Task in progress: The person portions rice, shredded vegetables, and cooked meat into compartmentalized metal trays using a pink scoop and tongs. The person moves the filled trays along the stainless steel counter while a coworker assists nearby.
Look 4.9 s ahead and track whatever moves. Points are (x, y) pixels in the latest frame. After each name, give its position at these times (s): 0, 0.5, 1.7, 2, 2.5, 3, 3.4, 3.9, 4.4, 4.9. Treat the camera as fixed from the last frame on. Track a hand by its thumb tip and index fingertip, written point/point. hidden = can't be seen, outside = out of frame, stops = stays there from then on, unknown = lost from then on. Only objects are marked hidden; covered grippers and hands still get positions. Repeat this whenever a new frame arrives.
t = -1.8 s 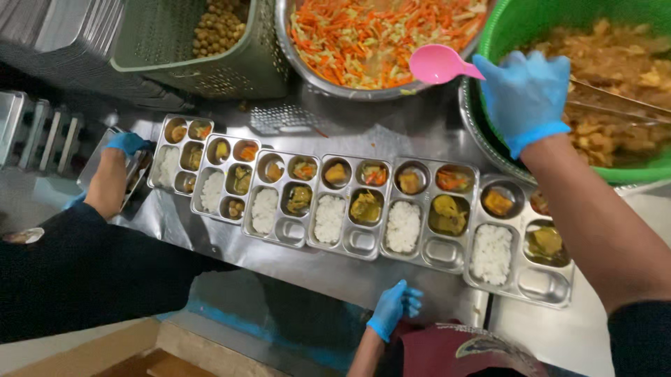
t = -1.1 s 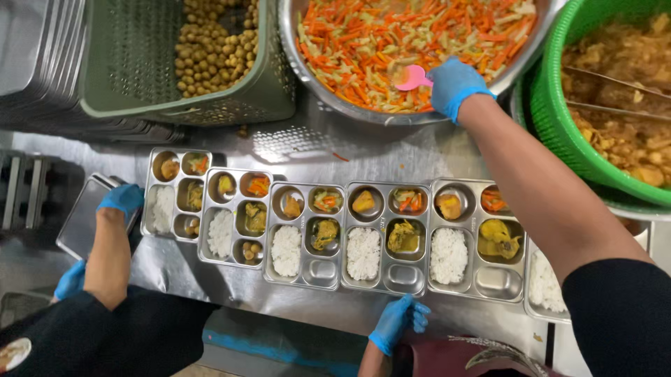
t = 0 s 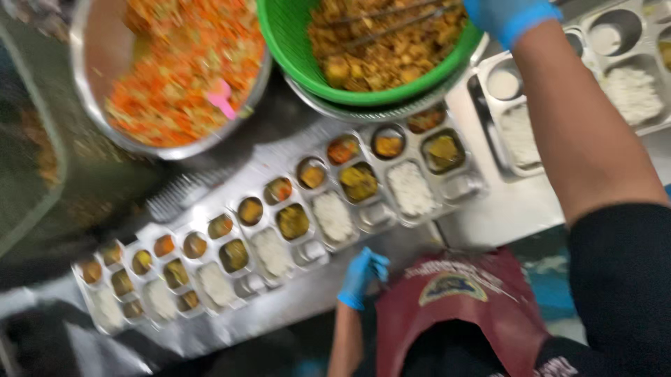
metal fork: hidden hidden hidden hidden (364, 63) (401, 30) (539, 10) (508, 102) (491, 59) (471, 8)
metal compartment tray: (524, 105) (524, 105) (524, 105) (524, 105) (524, 105) (524, 105) (524, 105) (524, 105) (535, 113) (530, 115)
fried food piece: hidden hidden hidden hidden hidden (372, 40) outside (496, 86) (472, 88) (472, 88)
left hand: (367, 250)/(385, 262) (421, 236)/(444, 241) (403, 248)/(426, 254) (393, 242)/(414, 251) (394, 231)/(416, 240) (411, 219)/(432, 232) (465, 171)/(473, 171) (489, 109)/(495, 97) (504, 120)/(500, 119) (499, 128)/(498, 126)

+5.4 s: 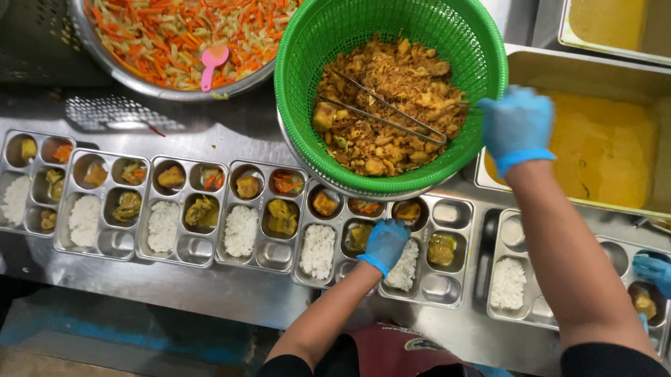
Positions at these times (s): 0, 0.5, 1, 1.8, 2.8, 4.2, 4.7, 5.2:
metal fork: (468, 104) (481, 111) (527, 157) (530, 268) hidden (450, 124) (573, 222) (576, 281)
fried food piece: hidden (445, 90) (489, 127) (503, 235) (484, 231) stops
fried food piece: hidden hidden hidden hidden hidden (435, 110) (587, 202) (589, 265)
left hand: (401, 237)/(403, 235) (409, 257)/(415, 245) (438, 263)/(446, 251) (491, 252)/(503, 244) (454, 276)/(464, 261) (451, 296)/(460, 286) (476, 271)/(492, 261) (544, 261)/(568, 259)
right hand: (488, 107)/(486, 115) (513, 120)/(505, 112) (559, 183)/(553, 170) (539, 299)/(540, 283) (474, 64)/(472, 67) (468, 135)/(461, 128) (579, 248)/(582, 235) (563, 299)/(574, 286)

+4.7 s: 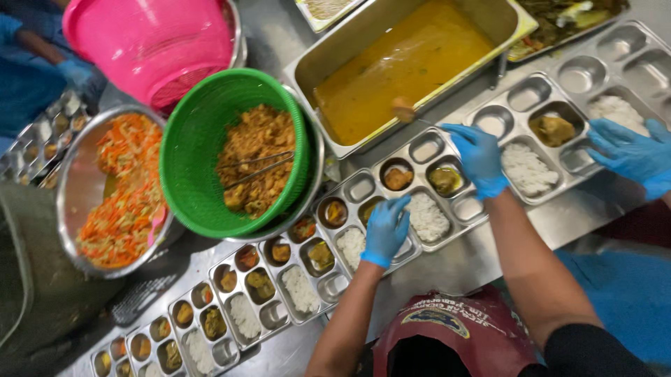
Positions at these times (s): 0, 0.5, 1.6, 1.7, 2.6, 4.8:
metal fork: (428, 123) (505, 151) hidden hidden (310, 125) hidden
fried food piece: (403, 109) (492, 134) hidden hidden (452, 148) (452, 148)
left hand: (407, 213)/(408, 197) (480, 156)/(495, 138) (342, 277)/(328, 264) (340, 278)/(325, 263) (361, 243)/(355, 226) (436, 262)/(436, 256)
right hand: (450, 135)/(445, 125) (510, 173)/(508, 156) (302, 113)/(312, 113) (305, 118)/(315, 117) (334, 118)/(330, 123) unknown

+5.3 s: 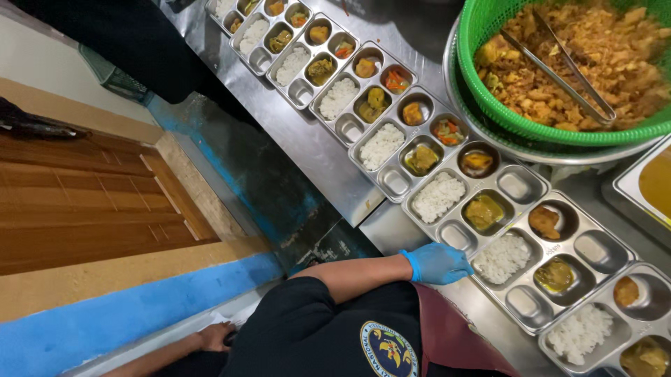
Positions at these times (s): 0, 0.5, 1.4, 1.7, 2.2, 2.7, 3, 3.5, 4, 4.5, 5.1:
metal fork: hidden hidden hidden (663, 191) outside (637, 164) (666, 177) outside hidden hidden outside
fried food piece: hidden hidden hidden hidden (602, 156) (602, 148) (646, 136) outside outside outside outside
left hand: (464, 277)/(468, 273) (488, 299)/(491, 294) (454, 257)/(462, 253) (477, 255)/(487, 252) (480, 249)/(491, 246) (479, 250)/(489, 247) (478, 252)/(489, 251) (583, 331)/(604, 338) outside outside (530, 306)/(553, 296)

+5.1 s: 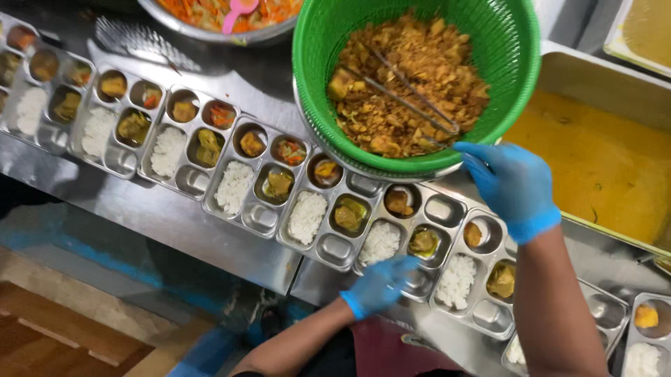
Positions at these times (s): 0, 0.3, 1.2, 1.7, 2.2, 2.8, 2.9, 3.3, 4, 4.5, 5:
metal fork: (440, 145) (462, 136) (467, 142) (631, 318) hidden hidden hidden hidden hidden hidden hidden
metal compartment tray: (571, 330) (571, 330) (571, 330) (571, 330) (571, 330) (587, 342) (581, 329) (581, 329) hidden hidden hidden
fried food piece: hidden hidden (446, 119) outside outside hidden hidden hidden hidden hidden hidden
left hand: (407, 281)/(419, 264) (367, 252)/(372, 233) (400, 247)/(413, 231) (592, 307)/(624, 306) (670, 343)/outside (576, 315)/(596, 307) (506, 303)/(519, 296) (354, 268)/(362, 261) (242, 219)/(253, 228) (247, 196)/(257, 207) (248, 201)/(257, 209)
right hand: (469, 164)/(464, 151) (454, 129)/(458, 126) (517, 160)/(501, 155) outside outside outside (619, 329)/(625, 316) (448, 141)/(446, 130) (293, 254)/(285, 243) (317, 249)/(314, 252) (329, 226)/(323, 224)

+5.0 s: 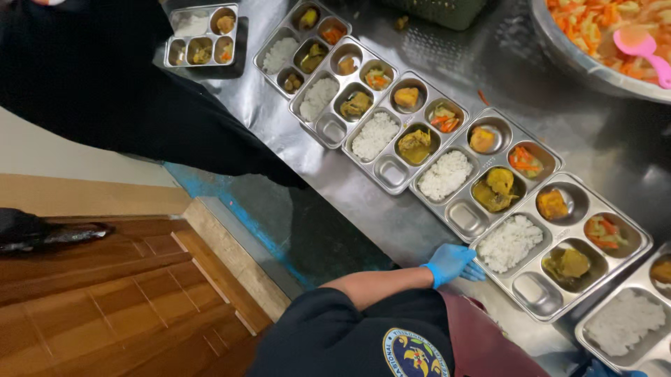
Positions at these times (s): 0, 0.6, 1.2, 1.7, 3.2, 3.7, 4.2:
metal compartment tray: (556, 246) (526, 201) (533, 210) stops
metal compartment tray: (631, 312) (640, 293) (616, 277) stops
metal compartment tray: (666, 361) (666, 361) outside outside stops
left hand: (476, 249)/(481, 259) (433, 211)/(438, 222) (452, 251)/(454, 266) (464, 245)/(466, 259) (475, 286)/(477, 298) (443, 258)/(447, 271) (457, 258)/(458, 275)
right hand: (585, 319)/(570, 311) (597, 329)/(583, 321) outside outside outside outside outside

